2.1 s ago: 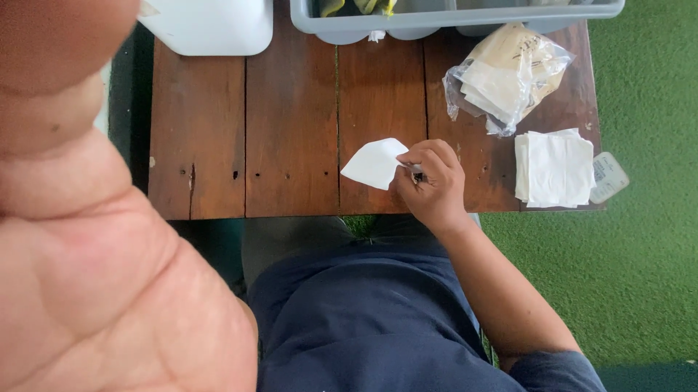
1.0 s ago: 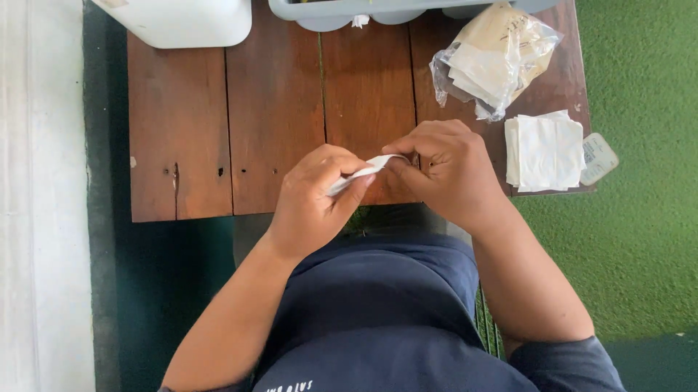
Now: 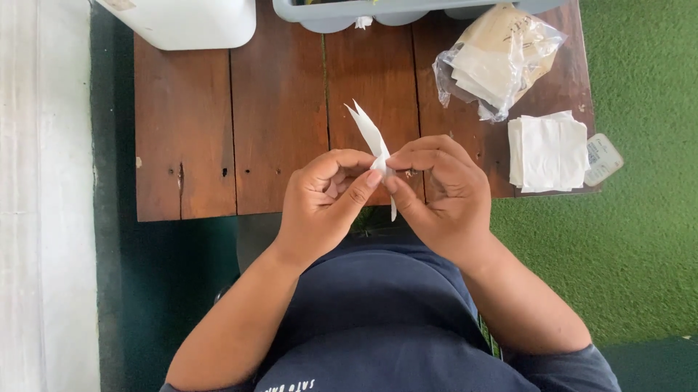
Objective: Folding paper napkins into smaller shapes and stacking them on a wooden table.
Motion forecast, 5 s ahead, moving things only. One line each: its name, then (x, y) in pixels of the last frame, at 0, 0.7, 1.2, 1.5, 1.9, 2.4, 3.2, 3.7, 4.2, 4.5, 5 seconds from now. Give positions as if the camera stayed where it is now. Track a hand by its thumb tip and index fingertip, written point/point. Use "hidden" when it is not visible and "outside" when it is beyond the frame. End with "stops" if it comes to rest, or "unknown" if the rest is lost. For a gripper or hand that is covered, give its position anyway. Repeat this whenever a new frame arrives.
white paper napkin: (378, 156) (381, 153) (380, 156) (376, 156) (372, 150) (369, 149) (355, 112) (369, 128) (375, 129) (373, 134) (371, 134)
left hand: (382, 172)/(386, 162) (377, 164)/(392, 160) (373, 171)/(383, 171) (375, 165)/(377, 162) (374, 153)/(373, 151) (369, 148)/(370, 153) (316, 141)/(300, 126) (347, 167)/(349, 143) (350, 153)/(355, 145) (350, 147)/(353, 147) (350, 146)/(345, 147)
right hand: (387, 172)/(390, 161) (388, 173)/(391, 161) (403, 161)/(397, 162) (391, 166)/(389, 164) (386, 159)/(388, 155) (383, 159)/(387, 153) (383, 136)/(382, 136) (400, 134)/(397, 131) (409, 126)/(408, 119) (386, 158)/(392, 135) (396, 142)/(399, 143)

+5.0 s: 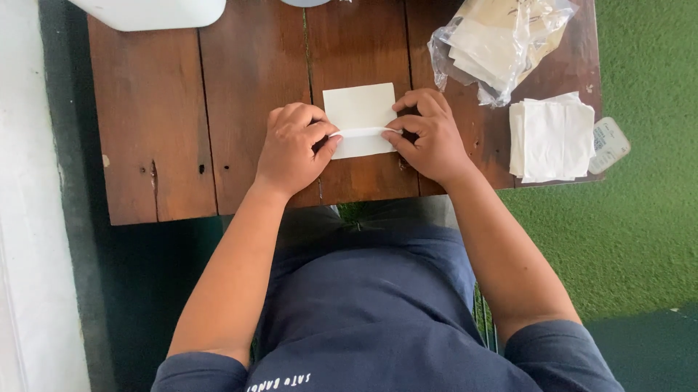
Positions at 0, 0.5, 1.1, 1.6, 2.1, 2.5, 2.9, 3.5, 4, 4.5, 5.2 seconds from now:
white paper napkin: (360, 121) (360, 121) (358, 121) (359, 121) (357, 120) (356, 118) (359, 122) (357, 125) (370, 63) (361, 125) (362, 118)
left hand: (338, 135)/(333, 136) (336, 129)/(326, 133) (336, 131)/(322, 137) (334, 133)/(323, 119) (337, 137)/(342, 137) (357, 175)/(358, 126) (355, 187)/(345, 133) (357, 193)/(347, 139) (343, 178)/(319, 121) (345, 170)/(349, 145) (339, 142)/(334, 144)
right hand: (387, 130)/(391, 130) (387, 115)/(399, 123) (384, 116)/(400, 126) (386, 119)/(405, 116) (363, 141)/(380, 100) (343, 188)/(354, 122) (373, 165)/(392, 108) (383, 119)/(393, 118) (381, 104)/(386, 73) (367, 155)/(367, 151) (378, 135)/(378, 138)

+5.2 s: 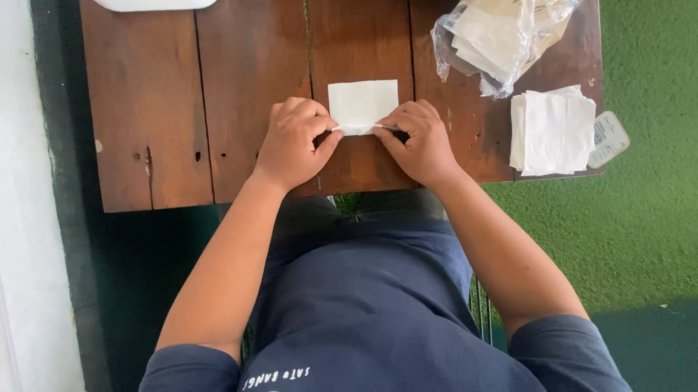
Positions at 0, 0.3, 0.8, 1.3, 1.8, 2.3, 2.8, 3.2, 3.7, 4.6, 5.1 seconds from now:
left hand: (339, 132)/(335, 133) (339, 125)/(332, 128) (338, 122)/(325, 130) (337, 124)/(322, 121) (345, 131)/(331, 116) (340, 134)/(332, 125) (334, 125)/(325, 125) (332, 123)/(321, 128) (332, 124)/(321, 128) (333, 123)/(336, 110) (339, 131)/(336, 109)
right hand: (379, 125)/(379, 128) (379, 117)/(381, 124) (381, 112)/(385, 117) (379, 116)/(394, 104) (375, 119)/(380, 110) (375, 119)/(380, 120) (379, 118)/(381, 119) (380, 107)/(377, 107) (380, 113)/(389, 87) (376, 118)/(369, 105) (366, 127)/(373, 104)

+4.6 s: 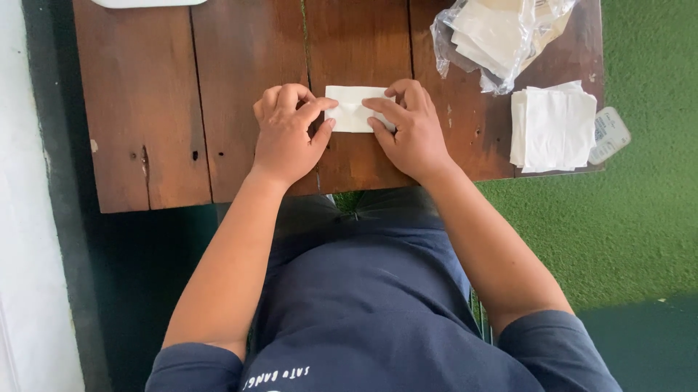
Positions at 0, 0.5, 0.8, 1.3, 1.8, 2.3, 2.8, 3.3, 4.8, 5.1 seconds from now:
white paper napkin: (358, 110) (358, 113) (360, 111) (361, 104) (358, 105) (357, 106) (357, 107) (358, 108) (357, 95) (358, 93)
left hand: (330, 121)/(333, 107) (337, 128)/(333, 107) (339, 136)/(334, 120) (337, 123)/(332, 126) (336, 119)/(322, 126) (334, 119)/(320, 127) (334, 122)/(320, 128) (334, 126)/(333, 109) (331, 97)/(323, 101) (331, 90)/(321, 101)
right hand: (374, 115)/(367, 102) (364, 124)/(371, 101) (363, 135)/(373, 101) (371, 119)/(376, 126) (373, 112)/(380, 120) (373, 110)/(382, 116) (373, 112)/(383, 114) (371, 118)/(379, 98) (372, 95)/(381, 99) (371, 93)/(399, 108)

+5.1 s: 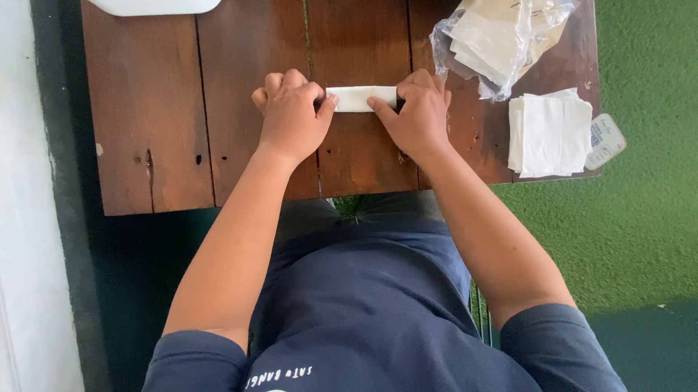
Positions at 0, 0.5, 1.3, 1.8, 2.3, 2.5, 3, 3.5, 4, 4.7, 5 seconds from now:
white paper napkin: (360, 99) (361, 99) (360, 100) (366, 101) (348, 97) (349, 78) (357, 108) (367, 153) (367, 165) (374, 195) (379, 190)
left hand: (333, 96)/(323, 107) (333, 91)/(322, 108) (375, 149)/(359, 88) (379, 154)/(362, 88) (364, 137)/(328, 67) (346, 120)/(297, 56) (351, 105)/(360, 107) (366, 151)/(364, 119) (369, 176)/(344, 151) (343, 213)/(362, 166) (350, 201)/(361, 165)
right hand: (372, 99)/(400, 114) (373, 100)/(400, 86) (362, 128)/(362, 88) (378, 131)/(386, 89) (363, 90)/(364, 93) (368, 85)/(359, 90) (358, 120)/(362, 119) (387, 127)/(399, 116) (382, 154)/(390, 136) (411, 192)/(416, 188) (417, 183)/(420, 173)

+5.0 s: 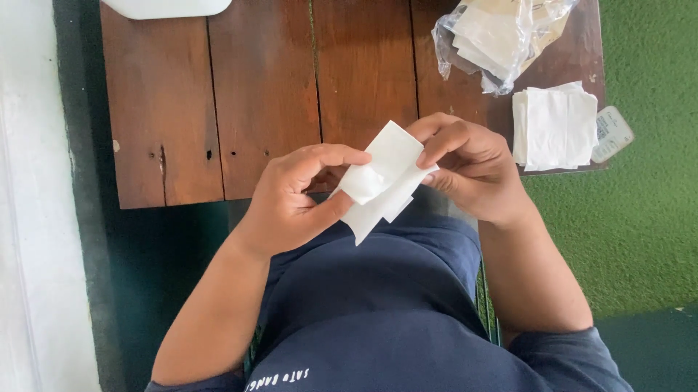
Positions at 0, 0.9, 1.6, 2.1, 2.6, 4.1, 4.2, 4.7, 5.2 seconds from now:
white paper napkin: (382, 181) (383, 164) (380, 173) (384, 176) (393, 182) (380, 178) (378, 178) (384, 204) (361, 190)
left hand: (353, 191)/(364, 156) (387, 184)/(364, 168) (374, 187)/(352, 161) (383, 199)/(367, 174) (373, 203)/(371, 195) (369, 190)/(368, 174) (370, 192)/(363, 177) (389, 214)/(357, 159) (375, 198)/(340, 147)
right hand: (418, 174)/(422, 164) (388, 163)/(410, 112) (422, 159)/(427, 150) (411, 168)/(450, 150) (406, 176)/(468, 133) (391, 196)/(384, 200) (392, 207)/(382, 208) (396, 217)/(392, 216) (390, 199)/(375, 183)

